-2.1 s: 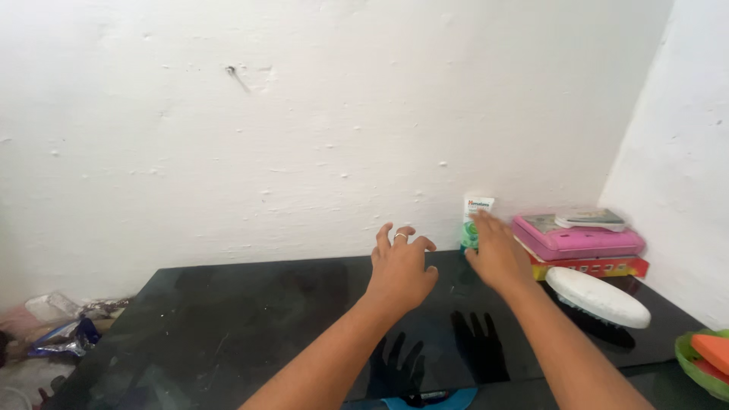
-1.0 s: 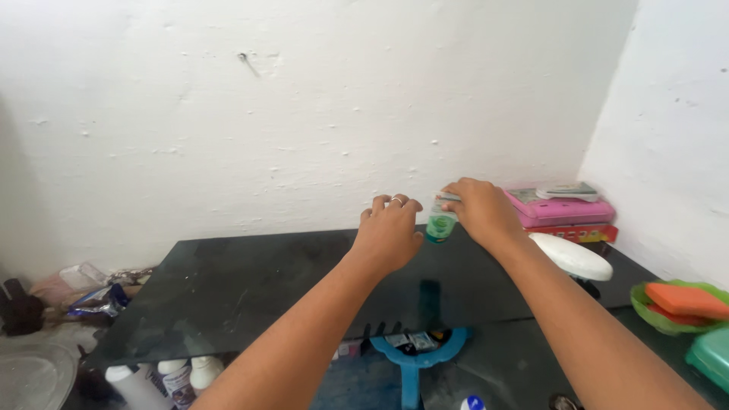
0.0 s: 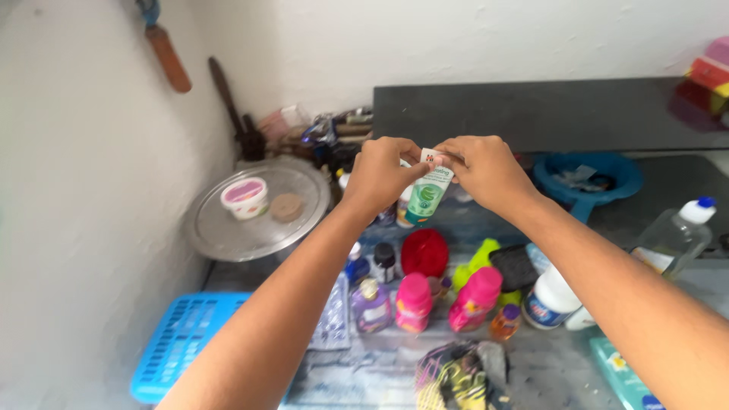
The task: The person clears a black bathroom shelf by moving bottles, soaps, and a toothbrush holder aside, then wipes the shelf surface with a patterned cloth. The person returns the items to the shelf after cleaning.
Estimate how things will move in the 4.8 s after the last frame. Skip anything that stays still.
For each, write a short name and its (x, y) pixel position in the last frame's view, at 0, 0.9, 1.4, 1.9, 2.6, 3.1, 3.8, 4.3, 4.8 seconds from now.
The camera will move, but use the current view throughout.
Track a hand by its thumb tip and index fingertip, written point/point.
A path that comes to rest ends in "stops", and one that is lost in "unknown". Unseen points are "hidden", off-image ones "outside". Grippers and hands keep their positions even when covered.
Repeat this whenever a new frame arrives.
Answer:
white oval scrub brush: outside outside outside outside outside outside outside outside (690, 138)
left hand: (434, 165)/(421, 161) (375, 264)/(379, 263) (376, 275)/(380, 271) (388, 261)/(386, 256) (508, 225)/(499, 221) outside outside/(723, 148) (660, 143)/(657, 137) (623, 156)/(620, 143)
right hand: (435, 160)/(434, 153) (400, 269)/(395, 269) (400, 275)/(396, 275) (404, 262)/(403, 260) (518, 231)/(518, 224) outside outside outside (670, 154)/(714, 135)

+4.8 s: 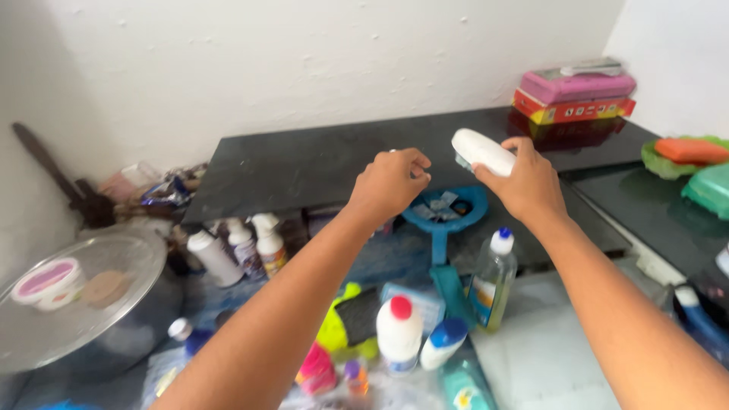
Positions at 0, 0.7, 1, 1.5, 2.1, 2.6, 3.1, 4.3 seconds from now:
white oval scrub brush: (484, 154) (509, 341) (535, 370) (528, 342) (526, 338) (571, 409) stops
pink tube with white cap: outside outside outside outside outside outside outside (631, 374)
left hand: (426, 179)/(426, 165) (400, 329)/(393, 256) (421, 339)/(377, 264) (424, 335)/(398, 291) (430, 332)/(402, 291) (428, 329)/(397, 268) (555, 301)/(566, 271) (593, 359)/(583, 325)
right hand: (476, 170)/(509, 147) (541, 320)/(554, 324) (556, 349)/(541, 355) (505, 341)/(548, 336) (499, 344)/(542, 325) (535, 316)/(561, 292) (719, 254)/outside (629, 355)/(688, 324)

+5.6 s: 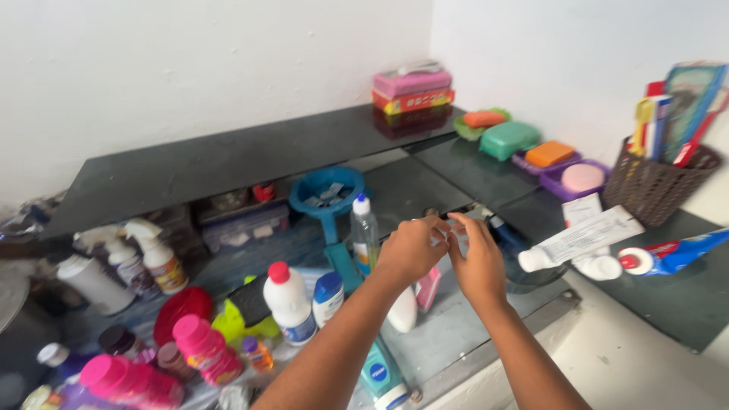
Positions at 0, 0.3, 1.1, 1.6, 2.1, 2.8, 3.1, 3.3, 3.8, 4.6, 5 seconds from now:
white and green toothpaste tube: (582, 239) (582, 239) (560, 245) (439, 228) (378, 291) (367, 315) (373, 340) stops
squeezed white tube: (584, 214) (584, 214) (584, 214) (584, 214) (584, 214) (584, 214) (584, 214) (584, 214) (584, 214) (539, 240) (432, 277)
left hand: (442, 249)/(445, 231) (489, 240)/(491, 247) (535, 231)/(544, 239) (408, 213)/(417, 221) (321, 287)/(333, 291) (334, 295)/(341, 288) (376, 281)/(383, 274) (422, 269)/(426, 261) (517, 262)/(522, 256) (515, 224)/(518, 252) (435, 273)/(434, 280)
right hand: (450, 239)/(452, 214) (497, 228)/(484, 209) (558, 213)/(554, 204) (411, 245)/(434, 197) (373, 274)/(376, 274) (366, 306)/(374, 297) (388, 268)/(386, 250) (439, 244)/(436, 225) (568, 270)/(566, 250) (527, 279)/(517, 268) (436, 307)/(435, 291)

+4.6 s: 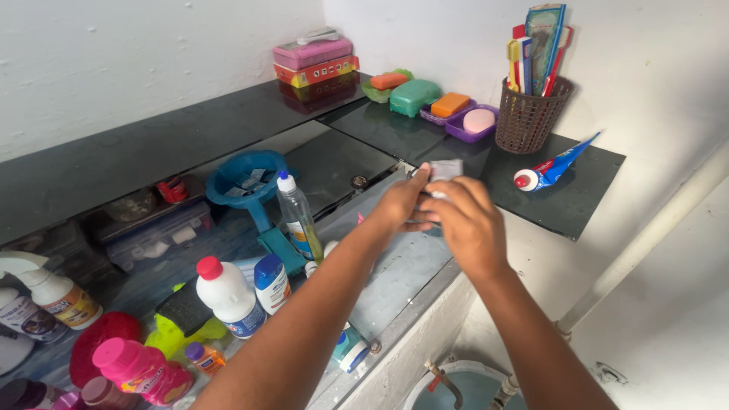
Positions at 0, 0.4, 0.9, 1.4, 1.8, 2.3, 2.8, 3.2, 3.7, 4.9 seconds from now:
squeezed white tube: (444, 174) (363, 232) (302, 272) (279, 271) (292, 295) stops
red and blue Colgate toothpaste tube: (555, 167) (555, 167) (555, 167) (555, 167) (555, 167) (555, 167) (563, 166) (542, 152) (378, 190) (315, 267)
left hand: (425, 168)/(432, 193) (366, 231)/(366, 239) (297, 256)/(300, 256) (274, 277)/(277, 270) (306, 206)/(303, 197) (433, 197)/(437, 179) (488, 208)/(489, 194) (453, 207)/(454, 194) (340, 223)/(338, 208) (296, 230)/(297, 214)
right hand: (441, 212)/(431, 203) (370, 259)/(366, 244) (313, 295)/(307, 285) (280, 310)/(280, 284) (313, 205)/(304, 193) (453, 174)/(450, 149) (519, 207)/(526, 177) (492, 182)/(499, 160) (357, 233)/(355, 209) (308, 229)/(295, 212)

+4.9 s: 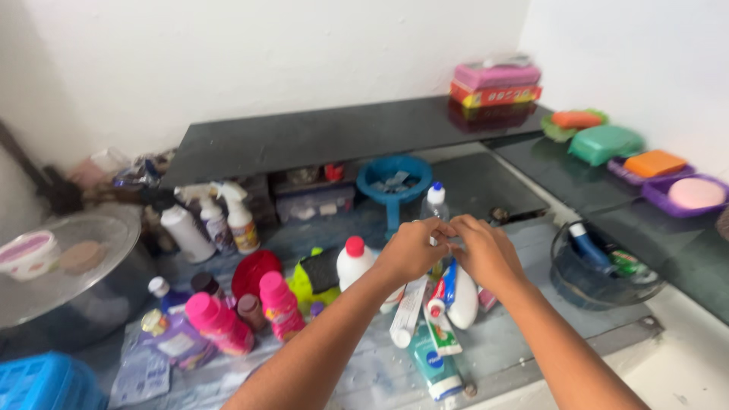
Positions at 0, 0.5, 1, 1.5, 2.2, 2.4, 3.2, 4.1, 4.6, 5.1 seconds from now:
purple dish with pink soap: (690, 195) (690, 195) (690, 195) (686, 188) (524, 190) (498, 203) (513, 249) (505, 264) (517, 295) (517, 295)
left hand: (446, 248)/(450, 233) (511, 204)/(514, 189) (516, 201)/(524, 191) (543, 204)/(550, 194) (478, 230)/(487, 220) (461, 242)/(469, 230) (447, 247)/(449, 245) (444, 270)/(450, 263) (443, 256)/(451, 247) (407, 245)/(415, 235)
right hand: (454, 250)/(447, 230) (519, 212)/(514, 190) (604, 200)/(614, 177) (643, 210)/(649, 203) (505, 219)/(512, 208) (487, 228)/(489, 216) (512, 274)/(514, 264) (494, 291)/(494, 287) (510, 275)/(507, 269) (496, 223)/(493, 216)

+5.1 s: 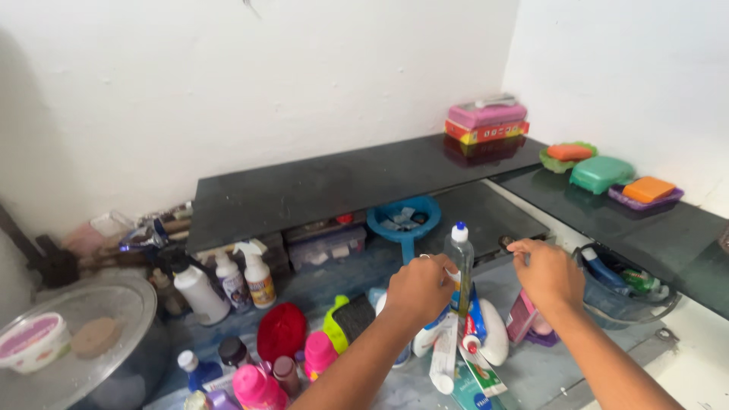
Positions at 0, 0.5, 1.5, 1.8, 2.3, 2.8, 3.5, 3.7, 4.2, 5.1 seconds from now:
purple dish with orange soap: (647, 192) (647, 192) (630, 197) (609, 205) (500, 220) (337, 264) (305, 283) (298, 286) (315, 295) (315, 295)
left hand: (446, 285)/(451, 274) (480, 232)/(487, 225) (524, 222)/(528, 215) (494, 233)/(499, 224) (386, 271)/(391, 257) (271, 296)/(277, 284) (223, 294)/(229, 282) (229, 292)/(237, 282) (264, 292)/(270, 280) (501, 219)/(505, 204)
right hand: (518, 254)/(513, 247) (580, 219)/(574, 212) (609, 216)/(615, 209) (596, 226)/(603, 219) (496, 253)/(504, 239) (348, 294)/(354, 283) (320, 296)/(323, 292) (315, 302)/(316, 296) (322, 288)/(319, 288) (564, 208)/(559, 199)

